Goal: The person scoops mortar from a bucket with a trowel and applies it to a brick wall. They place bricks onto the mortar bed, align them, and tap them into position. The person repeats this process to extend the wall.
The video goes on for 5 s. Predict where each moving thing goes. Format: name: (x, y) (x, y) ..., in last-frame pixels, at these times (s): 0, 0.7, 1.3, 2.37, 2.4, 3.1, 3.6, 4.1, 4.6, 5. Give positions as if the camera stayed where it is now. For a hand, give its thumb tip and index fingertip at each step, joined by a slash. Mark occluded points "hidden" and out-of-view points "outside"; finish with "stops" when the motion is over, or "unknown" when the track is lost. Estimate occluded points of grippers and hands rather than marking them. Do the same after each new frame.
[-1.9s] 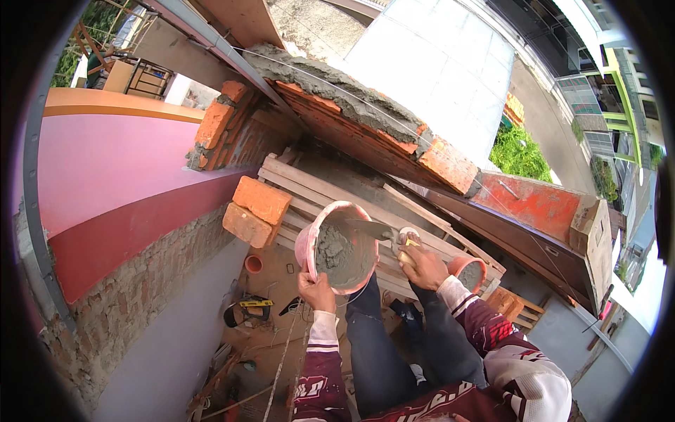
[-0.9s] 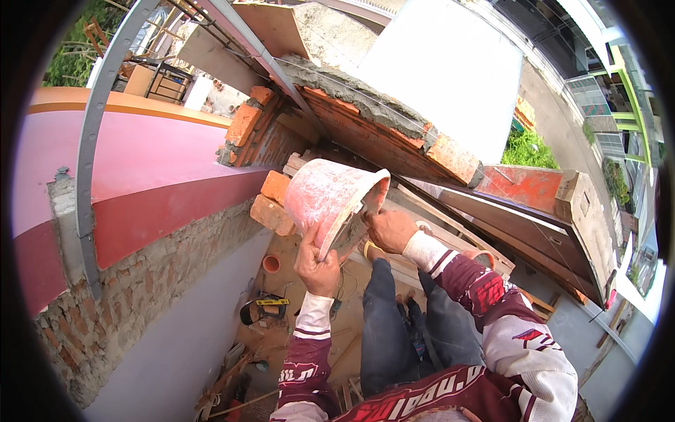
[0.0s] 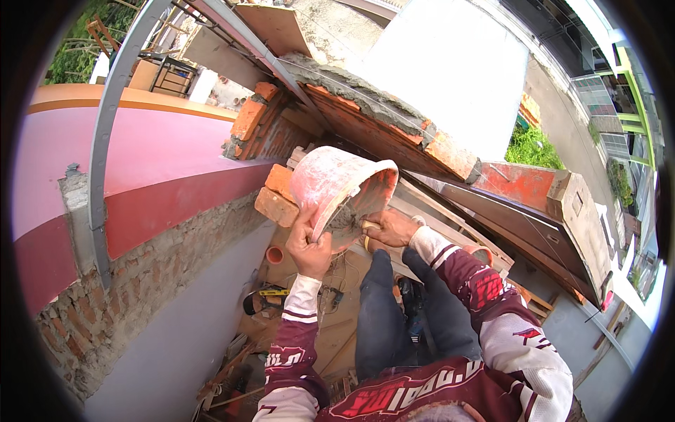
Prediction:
pink mortar bucket: (343, 196) (373, 197) (371, 217) (378, 207) (376, 204) (390, 184) (443, 191) (489, 173) (505, 197) (501, 144)
trowel with wooden handle: (356, 220) (408, 194) (440, 195) (383, 201) (377, 215) (399, 178) (487, 179) (489, 177) (481, 234) (486, 193)
left hand: (321, 231)/(312, 238) (345, 221)/(341, 227) (347, 238)/(341, 242) (329, 227)/(320, 233) (325, 226)/(315, 234) (307, 203)/(288, 217) (350, 210)/(328, 233) (410, 225)/(403, 250) (403, 261)/(390, 290) (393, 209)/(376, 248)
right hand: (364, 230)/(363, 223) (431, 214)/(420, 208) (439, 214)/(442, 194) (399, 239)/(400, 227) (394, 249)/(395, 238) (408, 223)/(417, 197) (477, 246)/(485, 218) (479, 230)/(492, 191) (486, 251)/(465, 268) (508, 237)/(510, 205)

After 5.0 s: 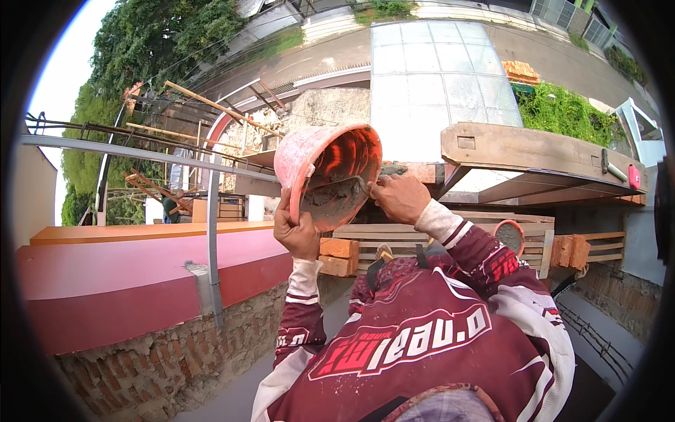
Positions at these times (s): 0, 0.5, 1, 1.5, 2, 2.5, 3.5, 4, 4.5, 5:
pink mortar bucket: (328, 176) (357, 193) (359, 236) (367, 265) (368, 264) (365, 264) (361, 269) (358, 269) (349, 276) (346, 286)
trowel with wooden handle: (348, 192) (368, 215) (375, 247) (404, 184) (391, 184) (413, 185) (386, 170) (436, 174) (428, 201) (339, 198)
left hand: (301, 214)/(296, 223) (336, 221)/(331, 225) (340, 263)/(335, 267) (352, 285)/(348, 287) (351, 283)/(346, 286) (347, 281)/(342, 282) (342, 285)/(337, 287) (340, 284)/(335, 286) (333, 294)/(328, 294) (330, 305)/(325, 306)
right hand: (381, 201)/(376, 187) (376, 221)/(383, 225) (393, 245)/(393, 254) (417, 200)/(418, 194) (397, 204)/(403, 196) (415, 200)/(422, 199) (393, 192)/(396, 180) (431, 197)/(438, 187) (411, 217)/(417, 218) (340, 213)/(345, 210)

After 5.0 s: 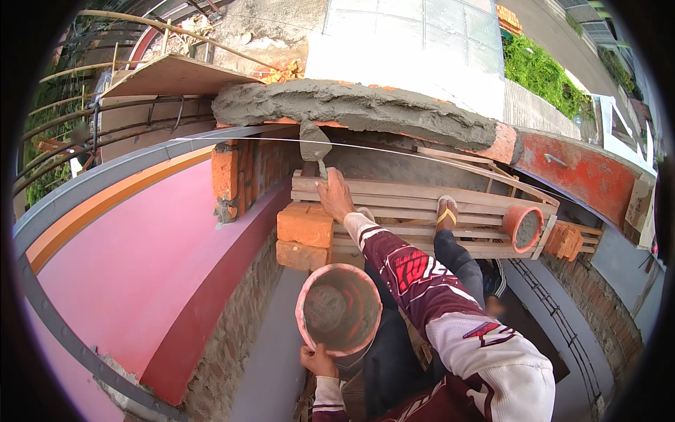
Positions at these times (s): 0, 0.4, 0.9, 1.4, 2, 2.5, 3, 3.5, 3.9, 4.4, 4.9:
pink mortar bucket: (339, 309) (347, 303) (344, 299) (335, 293) (331, 293) (333, 291) (322, 303) (335, 294) (323, 294) (331, 295) (322, 287)
trowel with wooden handle: (316, 149) (308, 143) (272, 135) (348, 141) (351, 127) (311, 146) (389, 149) (327, 89) (486, 140) (344, 136) (455, 153)
left hand: (321, 344)/(316, 350) (330, 340)/(325, 347) (327, 334)/(321, 341) (316, 329)/(309, 335) (309, 327)/(304, 333) (310, 326)/(304, 333) (301, 333)/(294, 339) (308, 327)/(301, 333) (299, 325)/(293, 330) (306, 326)/(299, 331) (295, 320)/(288, 324)
right hand: (318, 181)/(327, 173) (310, 182)/(320, 171) (269, 174)/(285, 165) (340, 179)/(354, 171) (339, 162)/(353, 159) (320, 192)/(327, 172) (381, 187)/(389, 174) (349, 143)/(353, 112) (477, 166)/(485, 144) (334, 182)/(351, 165) (440, 190)/(449, 184)

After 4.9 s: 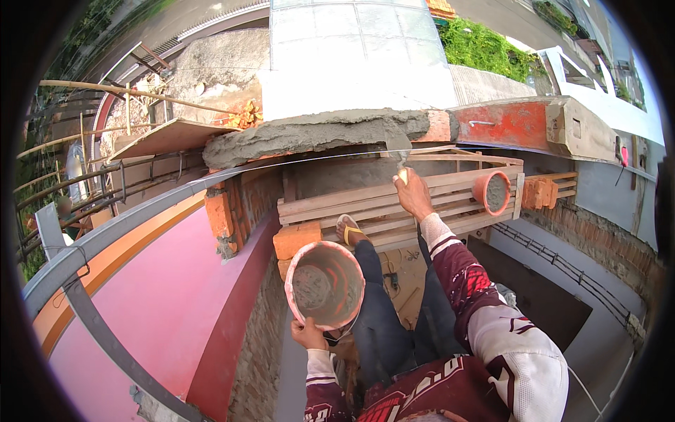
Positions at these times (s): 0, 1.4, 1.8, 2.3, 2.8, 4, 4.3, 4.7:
pink mortar bucket: (325, 285) (377, 264) (372, 270) (371, 267) (383, 251) (440, 240) stops
trowel with wooden handle: (400, 147) (432, 145) (409, 117) (400, 163) (446, 187) (479, 282) (505, 223) (508, 191)
left hand: (311, 319)/(305, 324) (354, 296)/(351, 301) (347, 303)/(344, 309) (348, 299)/(345, 304) (361, 270)/(358, 273) (432, 237)/(423, 234) (396, 244)/(389, 241) (386, 279)/(379, 278)
right hand: (396, 178)/(403, 172) (429, 176)/(434, 165) (422, 144)/(424, 130) (409, 196)/(412, 181) (445, 216)/(449, 211) (467, 288)/(472, 292) (492, 227)/(494, 230) (500, 192)/(499, 195)

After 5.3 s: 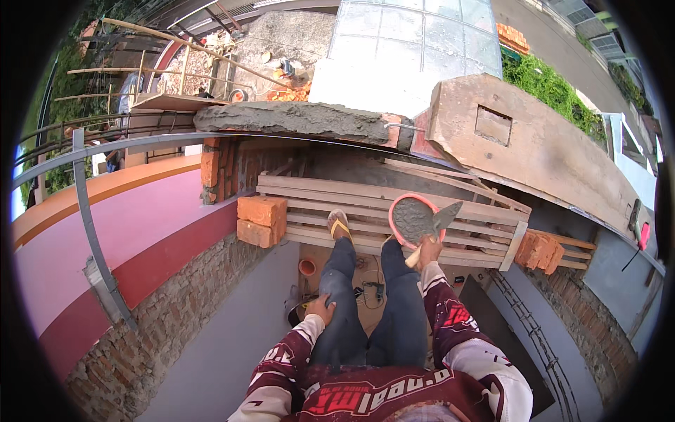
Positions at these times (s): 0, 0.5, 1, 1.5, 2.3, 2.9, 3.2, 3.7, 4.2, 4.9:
trowel with wooden handle: (441, 224) (322, 195) (293, 220) (282, 241) (293, 251) (320, 216) (331, 218) (321, 218) (319, 218) (321, 210)
orange-pink bucket full of mortar: (415, 220) (319, 206) (314, 212) (307, 214) (308, 217) stops
left hand: (332, 304)/(328, 295) (347, 304)/(336, 287) (341, 298)/(335, 290) (367, 298)/(356, 287) (386, 279)/(377, 277) (382, 281)/(376, 279) (381, 281)/(375, 278) (381, 278)/(376, 277) stops
right hand: (422, 237)/(425, 234) (318, 220)/(322, 217) (304, 242)/(308, 233) (303, 245)/(303, 240) (305, 234)/(306, 232) (340, 224)/(340, 214) (336, 223)/(340, 216) (332, 224)/(329, 213) (325, 221)/(330, 212) (338, 215)/(331, 206)

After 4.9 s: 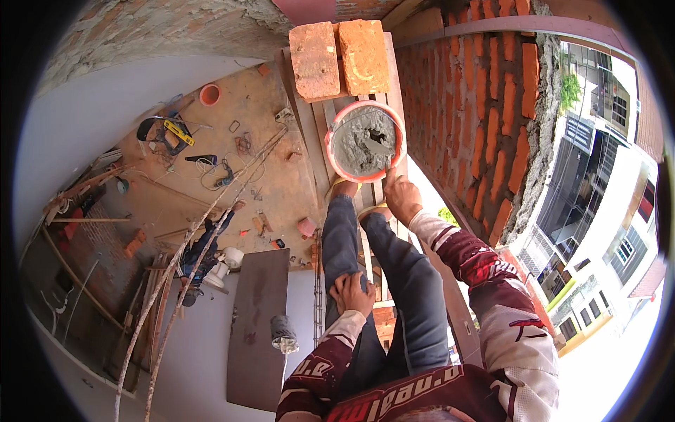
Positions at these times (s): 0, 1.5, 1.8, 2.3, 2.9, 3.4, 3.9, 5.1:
trowel with wooden handle: (385, 153) (388, 154) (376, 157) (381, 162) (380, 153) (379, 180) (376, 160) (354, 161)
right hand: (392, 184)/(396, 167) (398, 175)/(397, 161) (379, 172)/(382, 167) (392, 180)/(392, 167) (396, 171)/(399, 163) (402, 188)/(404, 184) (371, 163)/(375, 174) (348, 162)/(346, 163)

